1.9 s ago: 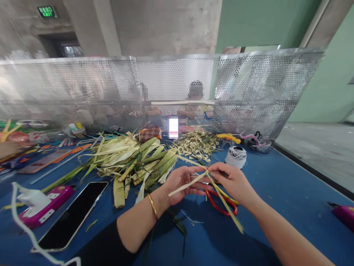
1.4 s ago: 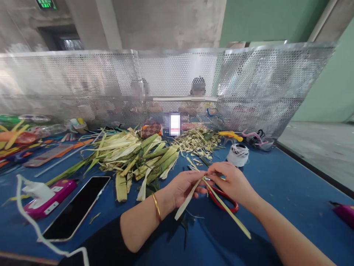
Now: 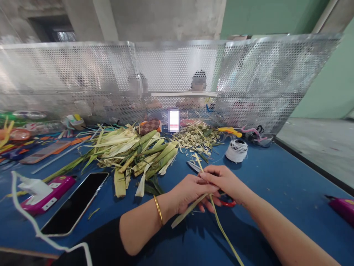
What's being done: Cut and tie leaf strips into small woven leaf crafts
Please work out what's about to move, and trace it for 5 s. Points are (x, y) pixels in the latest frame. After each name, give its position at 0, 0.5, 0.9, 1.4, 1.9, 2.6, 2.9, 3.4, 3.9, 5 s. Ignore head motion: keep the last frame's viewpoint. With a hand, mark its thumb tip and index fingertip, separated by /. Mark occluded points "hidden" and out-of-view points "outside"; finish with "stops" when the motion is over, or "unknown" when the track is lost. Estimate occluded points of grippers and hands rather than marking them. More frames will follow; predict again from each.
pale green knotted leaf strips: (208, 189) (192, 167) (189, 166) (199, 170) (201, 170) (201, 168) (203, 172) (203, 169) (198, 165) (198, 167)
left hand: (220, 188)/(219, 196) (193, 161)/(199, 163) (191, 158)/(197, 160) (198, 160)/(205, 166) (202, 163)/(201, 165) (200, 162)/(203, 166) (201, 166)/(204, 168) (209, 169)/(202, 171) (201, 164)/(195, 164) (202, 167)/(199, 167)
right hand: (201, 172)/(204, 180) (201, 180)/(198, 184) (196, 184)/(190, 181) (209, 163)/(208, 169) (206, 164)/(206, 169) (205, 164)/(202, 164) (206, 162)/(205, 167) (206, 162)/(205, 163) (205, 166)/(206, 177) (205, 170)/(205, 171)

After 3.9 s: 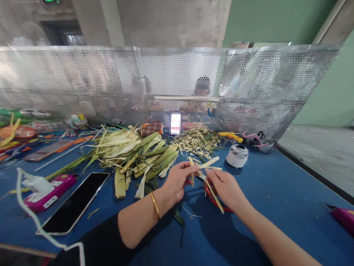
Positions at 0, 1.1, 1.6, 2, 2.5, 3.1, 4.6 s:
pale green knotted leaf strips: (198, 168) (198, 171) (197, 169) (200, 172) (201, 171) (204, 178) (207, 179)
left hand: (202, 168)/(196, 167) (202, 171)/(199, 171) (201, 169)/(200, 170) (205, 173)/(202, 175) (203, 174)/(202, 174) (202, 181)/(206, 186) (213, 183)/(208, 193)
right hand: (205, 170)/(207, 181) (205, 174)/(205, 175) (202, 170)/(202, 177) (207, 168)/(205, 169) (208, 179)/(210, 189) (206, 171)/(206, 169) (206, 168)/(213, 179)

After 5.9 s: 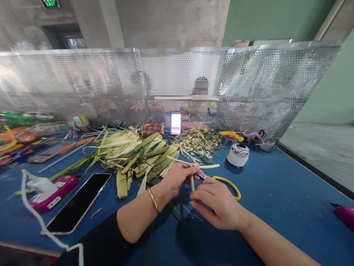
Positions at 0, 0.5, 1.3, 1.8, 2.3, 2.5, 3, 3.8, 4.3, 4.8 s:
pale green knotted leaf strips: (192, 169) (199, 172) (209, 184) (208, 179) (196, 166) (196, 166) (196, 166) (204, 172) (209, 180) (213, 185)
left hand: (203, 169)/(201, 173) (205, 169)/(197, 174) (220, 192)/(219, 200) (217, 186)/(211, 194) (204, 165)/(202, 169) (204, 169)/(204, 170) (202, 166)/(201, 167) (207, 171)/(202, 177) (212, 180)/(208, 188) (217, 183)/(213, 196)
right hand: (195, 204)/(190, 205) (205, 172)/(209, 181) (202, 176)/(205, 181) (206, 168)/(209, 179) (203, 175)/(206, 185) (193, 181)/(198, 193) (199, 182)/(205, 198) (209, 169)/(214, 184) (207, 168)/(212, 178) (212, 166)/(211, 171)

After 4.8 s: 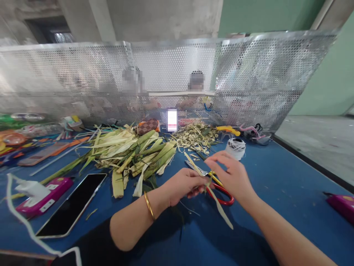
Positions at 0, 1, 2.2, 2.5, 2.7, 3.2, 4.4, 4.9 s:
pale green knotted leaf strips: (209, 180) (204, 173) (195, 164) (196, 167) (197, 167) (196, 164) (204, 175) (193, 163)
left hand: (213, 179)/(209, 192) (208, 170)/(205, 181) (201, 166)/(198, 164) (203, 166)/(199, 171) (204, 167)/(199, 172) (195, 159)/(197, 166) (210, 177)/(207, 184) (200, 164)/(200, 166)
right hand: (208, 161)/(207, 166) (203, 163)/(206, 176) (200, 165)/(201, 173) (204, 162)/(206, 167) (206, 162)/(208, 167) (219, 153)/(219, 154) (200, 167)/(203, 173) (194, 177)/(199, 187)

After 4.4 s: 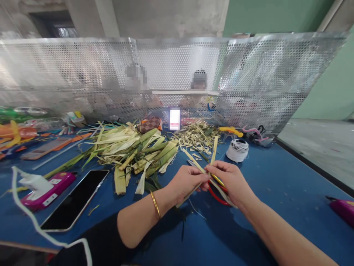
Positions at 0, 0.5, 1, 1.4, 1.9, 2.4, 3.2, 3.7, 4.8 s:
pale green knotted leaf strips: (208, 174) (197, 163) (200, 164) (208, 160) (202, 166) (202, 170) (204, 176) (200, 176) (198, 169)
left hand: (214, 176)/(210, 184) (204, 164)/(203, 166) (206, 167)/(205, 167) (198, 162)/(205, 159) (210, 170)/(210, 165) (206, 169)/(207, 175) (214, 174)/(210, 184) (207, 172)/(209, 181) (201, 162)/(203, 168)
right hand: (205, 167)/(207, 173) (197, 176)/(202, 187) (210, 165)/(204, 160) (216, 159)/(208, 160) (212, 162)/(205, 160) (215, 161)/(207, 160) (209, 164)/(207, 166) (207, 173)/(205, 176) (204, 172)/(200, 176)

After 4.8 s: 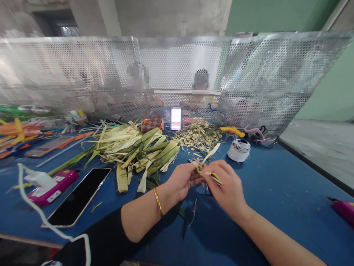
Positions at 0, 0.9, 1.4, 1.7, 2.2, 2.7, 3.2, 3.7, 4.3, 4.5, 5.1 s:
pale green knotted leaf strips: (200, 168) (204, 165) (199, 163) (203, 167) (198, 162) (196, 161) (202, 166) (203, 166) (205, 172) (209, 178) (211, 176)
left hand: (202, 161)/(205, 167) (208, 168)/(208, 169) (204, 165)/(202, 169) (208, 172)/(210, 178) (205, 162)/(204, 169) (199, 161)/(195, 161) (204, 166)/(201, 168) (205, 168)/(204, 170) (206, 178)/(209, 182) (207, 182)/(210, 190) (219, 184)/(211, 192)
right hand: (205, 172)/(202, 175) (207, 162)/(207, 168) (204, 175)/(197, 176) (209, 166)/(209, 172) (212, 163)/(212, 164) (205, 164)/(204, 173) (212, 160)/(210, 160) (207, 168)/(212, 177) (208, 168)/(205, 170) (206, 170)/(210, 175) (212, 159)/(214, 167)

